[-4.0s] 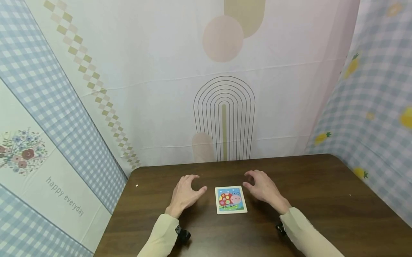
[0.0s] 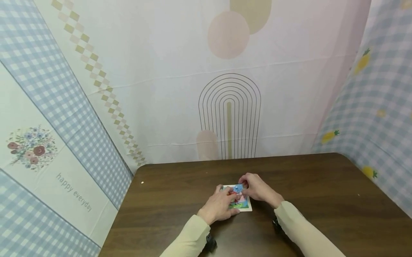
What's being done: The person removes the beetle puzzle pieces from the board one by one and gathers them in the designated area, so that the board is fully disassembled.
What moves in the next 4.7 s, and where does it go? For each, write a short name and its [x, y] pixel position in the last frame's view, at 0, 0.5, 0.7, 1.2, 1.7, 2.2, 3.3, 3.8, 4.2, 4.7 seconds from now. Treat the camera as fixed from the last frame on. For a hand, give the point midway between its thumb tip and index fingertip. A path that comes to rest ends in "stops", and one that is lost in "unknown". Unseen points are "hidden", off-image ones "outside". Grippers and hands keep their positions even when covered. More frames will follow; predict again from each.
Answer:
blue sky corner puzzle piece: [239, 188] [253, 185] [258, 184] [270, 183] [279, 182] stops
right hand: [242, 188] [255, 185] [261, 185] [273, 183] [282, 183] [284, 182] [256, 190] [245, 197] stops

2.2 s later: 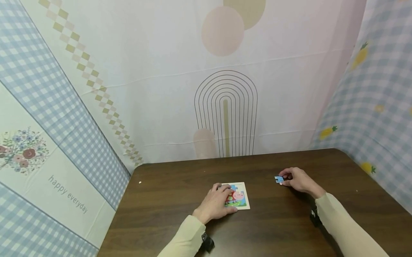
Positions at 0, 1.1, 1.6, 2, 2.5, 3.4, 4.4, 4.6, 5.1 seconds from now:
pink beetle face puzzle piece: [239, 196] [239, 196] [239, 196] [239, 194] [240, 194] [251, 190] [275, 188] [279, 187] [283, 188]
right hand: [283, 180] [254, 188] [243, 195] [243, 195] [242, 195] [254, 192] [279, 190] [282, 189] [287, 190]

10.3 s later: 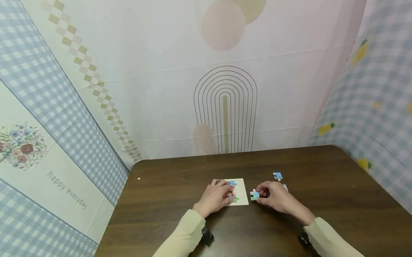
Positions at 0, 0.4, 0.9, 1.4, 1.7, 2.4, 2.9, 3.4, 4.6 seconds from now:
blue and green corner puzzle piece: [255, 195] [263, 197] [273, 199] [285, 198] [287, 200] stops
right hand: [258, 198] [266, 200] [276, 201] [288, 200] [291, 202] [291, 202] [291, 202] [276, 195] [237, 183]

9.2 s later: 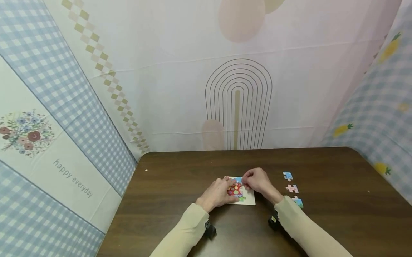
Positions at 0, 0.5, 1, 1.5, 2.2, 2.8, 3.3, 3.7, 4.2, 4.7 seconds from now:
blue sky edge puzzle piece: [239, 181] [238, 180] [242, 174] [266, 169] [272, 175] stops
right hand: [244, 181] [243, 181] [248, 177] [272, 170] [277, 176] [274, 173] [277, 163] [254, 176] [240, 183] [241, 187]

